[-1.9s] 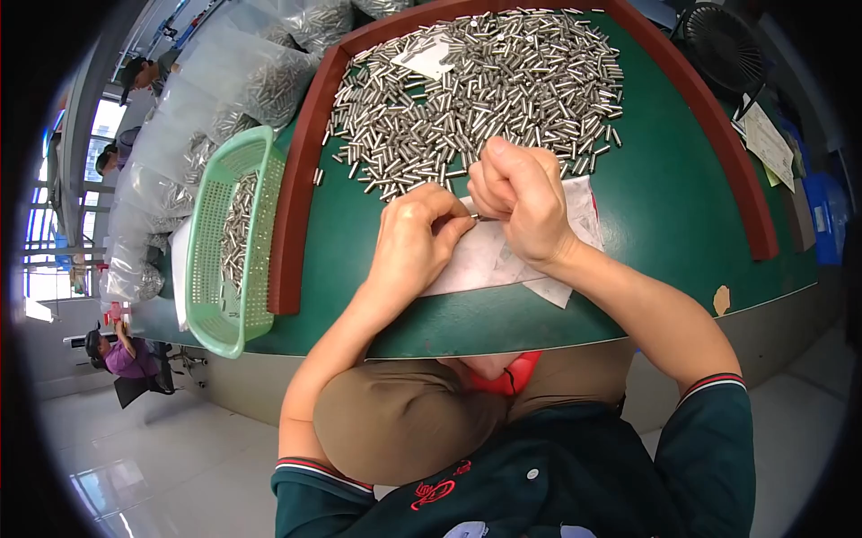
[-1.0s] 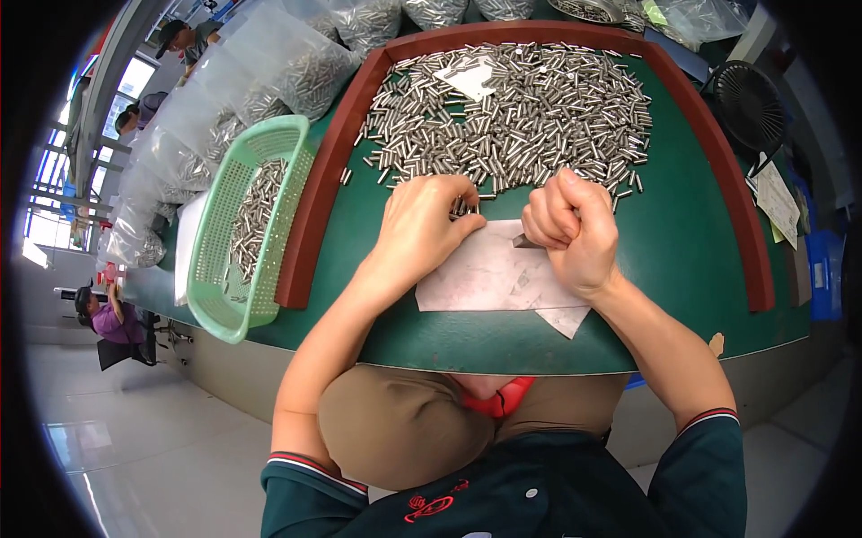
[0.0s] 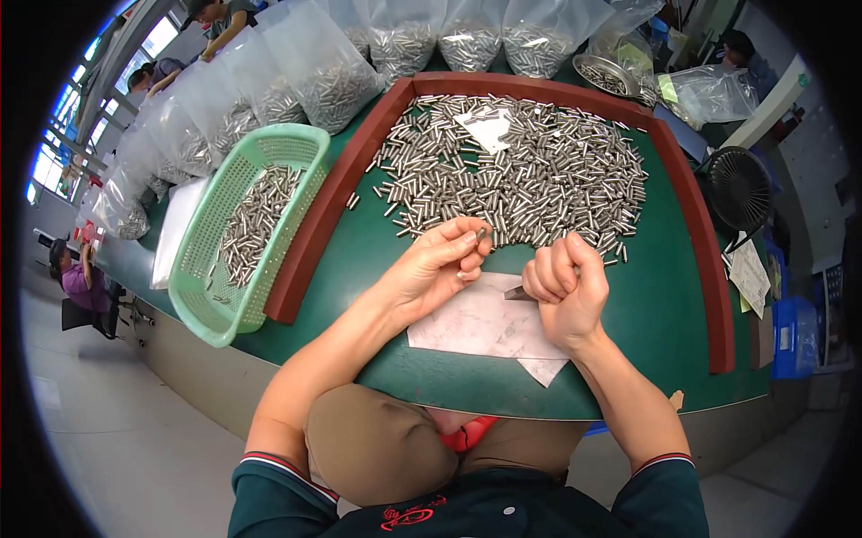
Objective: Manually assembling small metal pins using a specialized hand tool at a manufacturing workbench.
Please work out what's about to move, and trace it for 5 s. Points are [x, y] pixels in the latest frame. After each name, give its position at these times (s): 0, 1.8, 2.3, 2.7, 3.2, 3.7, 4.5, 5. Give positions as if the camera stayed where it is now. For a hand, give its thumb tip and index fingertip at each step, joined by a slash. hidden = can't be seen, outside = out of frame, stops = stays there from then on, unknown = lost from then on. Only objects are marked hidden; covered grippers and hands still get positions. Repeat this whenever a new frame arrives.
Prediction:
small metal pin: [481, 234] [483, 240] [480, 239] [479, 242] [488, 293] [488, 295] [492, 292] [454, 239]
left hand: [471, 235]/[482, 230] [473, 243]/[482, 233] [473, 236]/[487, 237] [474, 237]/[485, 243] [478, 299]/[470, 291] [480, 298]/[471, 295] [484, 291]/[472, 288] [430, 220]/[462, 220]

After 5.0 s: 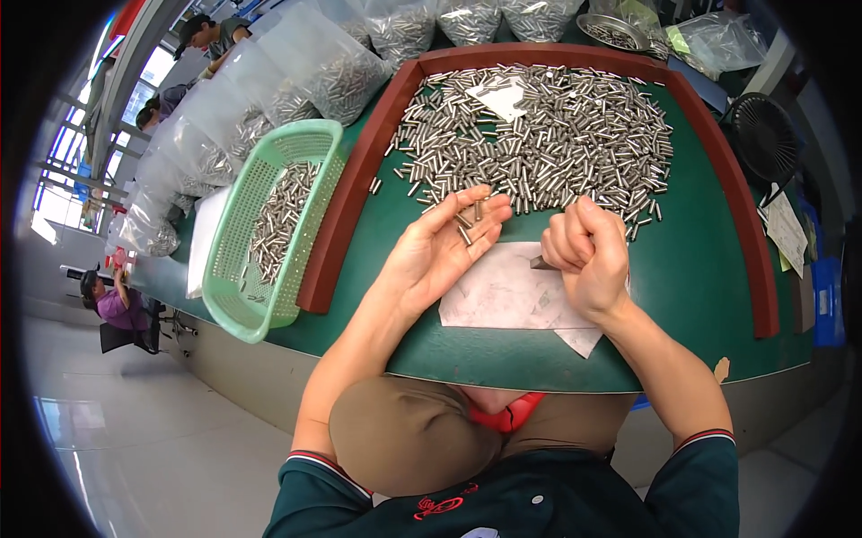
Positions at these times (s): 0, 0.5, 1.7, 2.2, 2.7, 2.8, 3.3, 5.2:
left hand: [450, 193]/[484, 190] [463, 203]/[481, 199] [474, 200]/[490, 203] [468, 201]/[478, 201] [454, 190]/[475, 193] [468, 205]/[476, 215] [484, 224]/[482, 226] [490, 228]/[476, 226]

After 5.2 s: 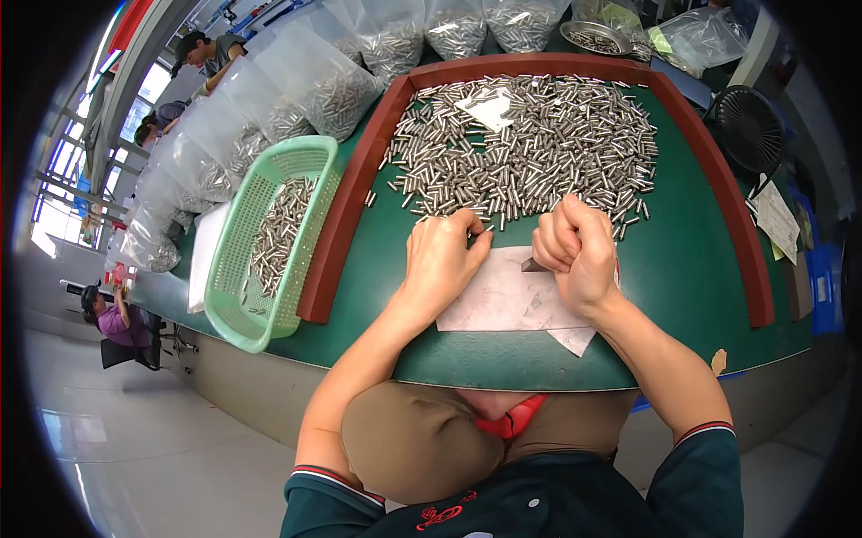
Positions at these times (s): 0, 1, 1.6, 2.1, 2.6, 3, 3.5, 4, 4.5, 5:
flat metal blade tool: [533, 265] [536, 265] hidden hidden hidden [541, 267] [546, 266] [548, 262] [551, 258] [553, 255]
small metal pin: hidden hidden hidden [489, 217] [488, 220] [530, 264] [521, 277] stops
left hand: [484, 235]/[471, 234] [473, 219]/[485, 216] [484, 225]/[488, 215] [480, 213]/[489, 212] [475, 214]/[486, 211] [518, 269]/[511, 267] [508, 282]/[502, 278] stops

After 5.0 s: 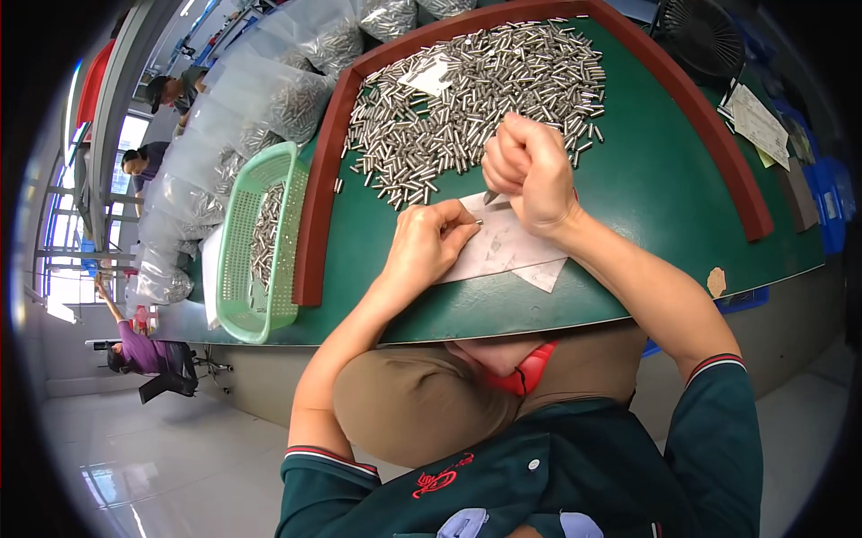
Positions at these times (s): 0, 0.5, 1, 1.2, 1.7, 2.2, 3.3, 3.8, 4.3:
flat metal blade tool: [492, 195] [519, 171] [532, 165] [535, 157] [545, 146] [477, 217] stops
small metal pin: [478, 222] [428, 193] hidden hidden hidden hidden hidden hidden hidden
handful of metal pins: hidden hidden [428, 220] [426, 222] [418, 238] hidden [407, 200] [411, 207] [412, 198]
left hand: [470, 229]/[464, 227] [415, 191]/[430, 187] [430, 192]/[446, 197] [427, 191]/[441, 201] [429, 190]/[441, 204] [417, 188]/[414, 187] [406, 161]/[418, 167] [416, 165]/[422, 162] [405, 161]/[421, 160]
right hand: [506, 120]/[530, 168] [557, 80]/[588, 124] [560, 79]/[589, 120] [566, 82]/[590, 120] [573, 82]/[594, 116] [487, 179]/[525, 212] [486, 172]/[519, 210] [490, 165]/[523, 202] [487, 165]/[521, 203]

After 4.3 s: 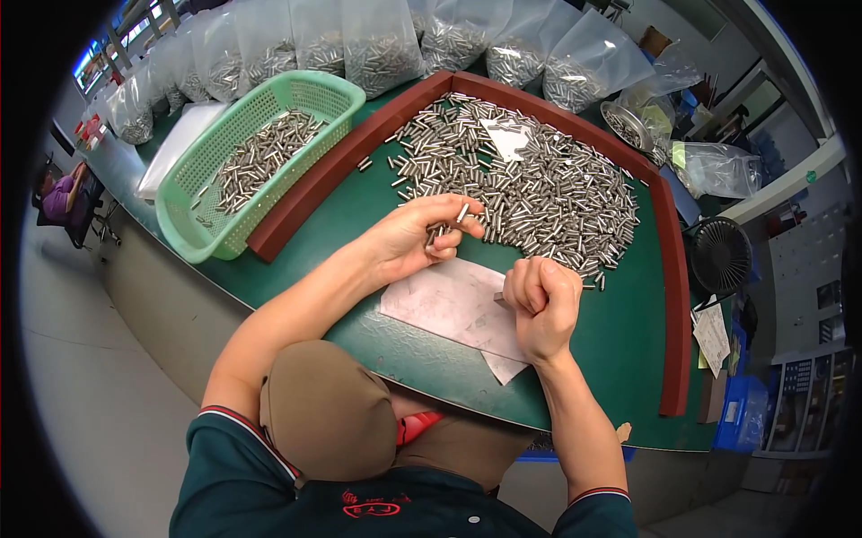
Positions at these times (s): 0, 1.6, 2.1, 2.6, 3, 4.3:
small metal pin: [462, 213] [478, 219] hidden hidden hidden hidden
left hand: [457, 200]/[469, 209] [470, 216]/[478, 221] [447, 180]/[466, 211] [430, 241]/[427, 235] [459, 215]/[455, 227] [457, 216]/[477, 224]

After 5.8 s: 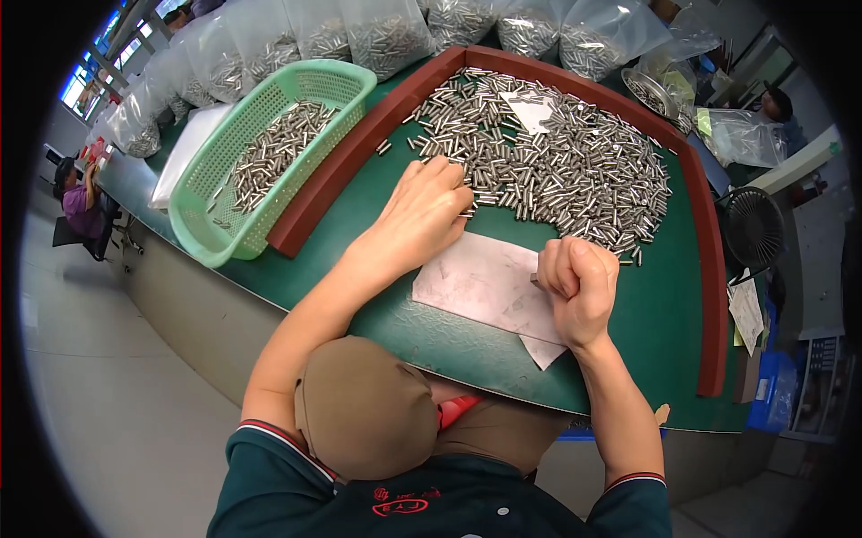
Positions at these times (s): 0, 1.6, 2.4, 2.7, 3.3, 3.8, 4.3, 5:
flat metal blade tool: [535, 278] [539, 281] [538, 281] [538, 281] [540, 281] [559, 275] [539, 274] [532, 275]
small metal pin: hidden [495, 189] [504, 201] [503, 212] [504, 213] [500, 244] [496, 271] [493, 272]
left hand: [458, 218]/[460, 209] [481, 182]/[504, 189] [500, 201]/[517, 207] [500, 219]/[515, 213] [500, 219]/[511, 214] [508, 271]/[502, 260] [485, 273]/[481, 264] [483, 274]/[477, 268]

